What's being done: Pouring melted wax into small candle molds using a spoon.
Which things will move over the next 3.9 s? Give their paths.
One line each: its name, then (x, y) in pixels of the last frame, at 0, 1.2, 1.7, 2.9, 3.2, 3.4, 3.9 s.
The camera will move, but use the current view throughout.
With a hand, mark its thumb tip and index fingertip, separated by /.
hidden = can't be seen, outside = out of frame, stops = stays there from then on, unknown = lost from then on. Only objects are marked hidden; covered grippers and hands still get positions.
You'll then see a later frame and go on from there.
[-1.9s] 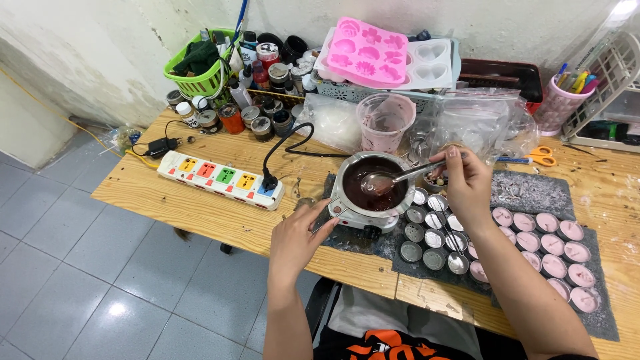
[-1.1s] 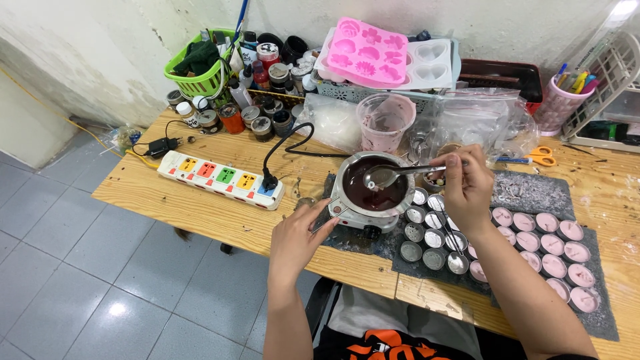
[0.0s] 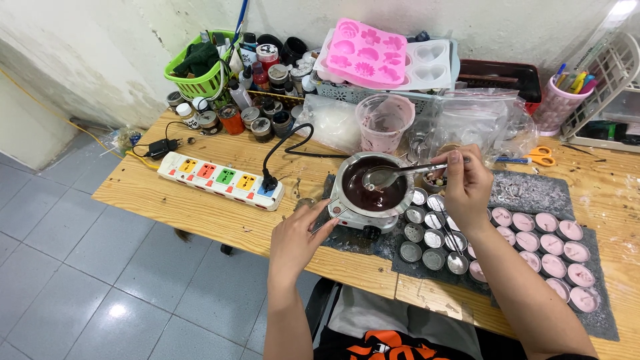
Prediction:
metal spoon: (404, 171) (399, 198) (404, 187) (591, 187) (558, 177) (459, 175) (425, 184)
right hand: (452, 155)/(437, 163) (427, 196)/(421, 198) (447, 161)/(433, 171) (583, 192)/(574, 193) (604, 194)/(582, 188) (495, 176)/(477, 171) (455, 188)/(462, 187)

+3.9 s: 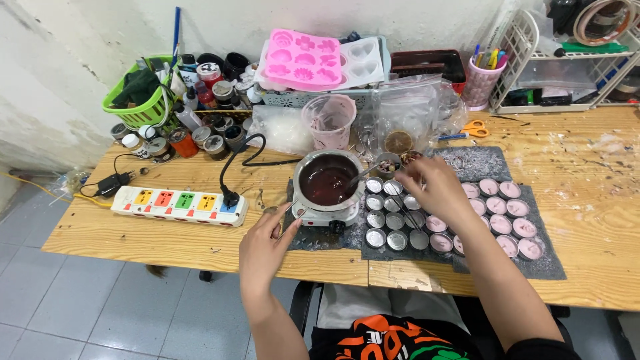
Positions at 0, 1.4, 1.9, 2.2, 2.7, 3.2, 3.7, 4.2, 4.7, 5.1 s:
metal spoon: (366, 173) (352, 185) (352, 185) (352, 185) (352, 185) (352, 185) (352, 185) (348, 179) (337, 156) (327, 163)
metal tweezers: (405, 211) (460, 173) (467, 167) (395, 156) (358, 171) (410, 203) (396, 218) (387, 223) stops
pink tealight candle in metal cup: (432, 190) (432, 190) (424, 170) (355, 168) (333, 182) (329, 178) (329, 178) (329, 178) (329, 178) hidden
left hand: (300, 223)/(289, 205) (273, 216)/(258, 205) (262, 204)/(269, 201) (257, 200)/(263, 200) (254, 202)/(264, 201) (256, 202)/(266, 202) stops
right hand: (398, 173)/(405, 172) (455, 169)/(463, 168) (466, 161)/(473, 158) (395, 154)/(402, 144) (358, 171)/(360, 163) (415, 205)/(421, 202) (399, 220)/(411, 226) (366, 167)/(358, 169) (376, 135)/(370, 139) (348, 161)/(348, 156)

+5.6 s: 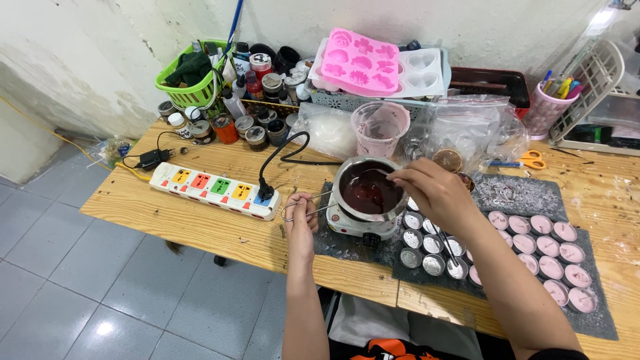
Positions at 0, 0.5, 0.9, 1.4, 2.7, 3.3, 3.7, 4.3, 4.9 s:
right hand: (398, 183)/(394, 175) (398, 193)/(394, 184) (396, 196)/(391, 187) (395, 193)/(391, 185) (403, 189)/(398, 183) (399, 188)/(400, 183) (399, 192)/(398, 189) (404, 183)/(404, 181) (399, 188)/(395, 183)

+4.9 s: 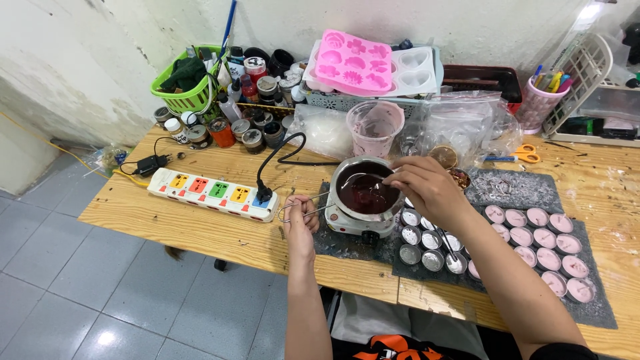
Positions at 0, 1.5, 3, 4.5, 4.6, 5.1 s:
metal spoon: (379, 180) (389, 175) (396, 184) (383, 183) (383, 181) (378, 182)
right hand: (393, 185)/(390, 181) (402, 176)/(400, 173) (412, 161)/(403, 171) (395, 182)/(395, 180) (396, 183)/(394, 181) (392, 187)/(388, 182)

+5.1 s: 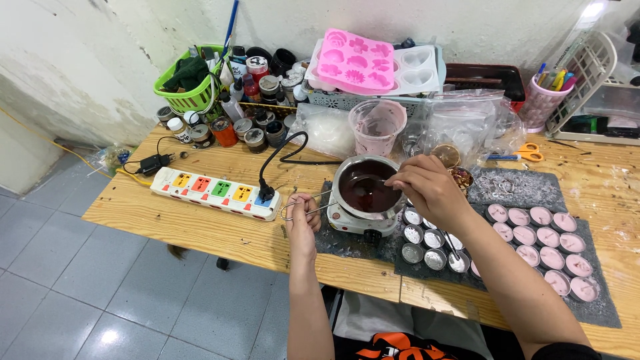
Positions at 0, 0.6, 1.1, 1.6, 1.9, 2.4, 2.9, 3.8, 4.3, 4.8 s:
metal spoon: (380, 181) (390, 176) (385, 183) (385, 183) (384, 183) (385, 182) (385, 183) (397, 186) (395, 181) (397, 187)
right hand: (394, 185)/(390, 181) (405, 176)/(406, 175) (397, 185)/(395, 183) (397, 183)/(397, 183) (396, 184)/(395, 182) (395, 184)/(395, 181) (397, 182)/(395, 182) (420, 156)/(408, 170) (417, 157)/(405, 166) (443, 219)/(463, 219)

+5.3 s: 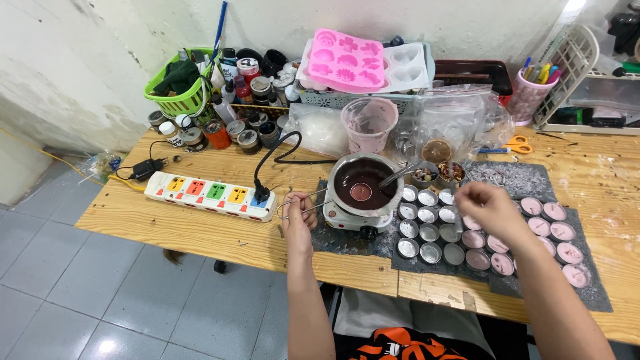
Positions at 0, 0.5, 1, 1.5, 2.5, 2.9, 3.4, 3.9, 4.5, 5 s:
metal tweezers: (458, 212) (377, 181) (363, 187) (367, 177) (385, 170) (376, 175) (378, 167) (392, 187) (430, 205) (431, 202)
pink tealight candle in metal cup: (361, 192) (361, 192) (350, 193) (355, 185) (373, 175) (363, 179) (364, 178) (373, 193) (391, 193) (394, 192)
right hand: (458, 201)/(455, 202) (396, 184)/(392, 173) (391, 193)/(376, 184) (402, 187)/(386, 176) (419, 188)/(411, 179) (414, 192)/(395, 182) (394, 171)/(401, 165) (415, 195)/(414, 190) (437, 212)/(437, 203) (439, 210)/(439, 202)

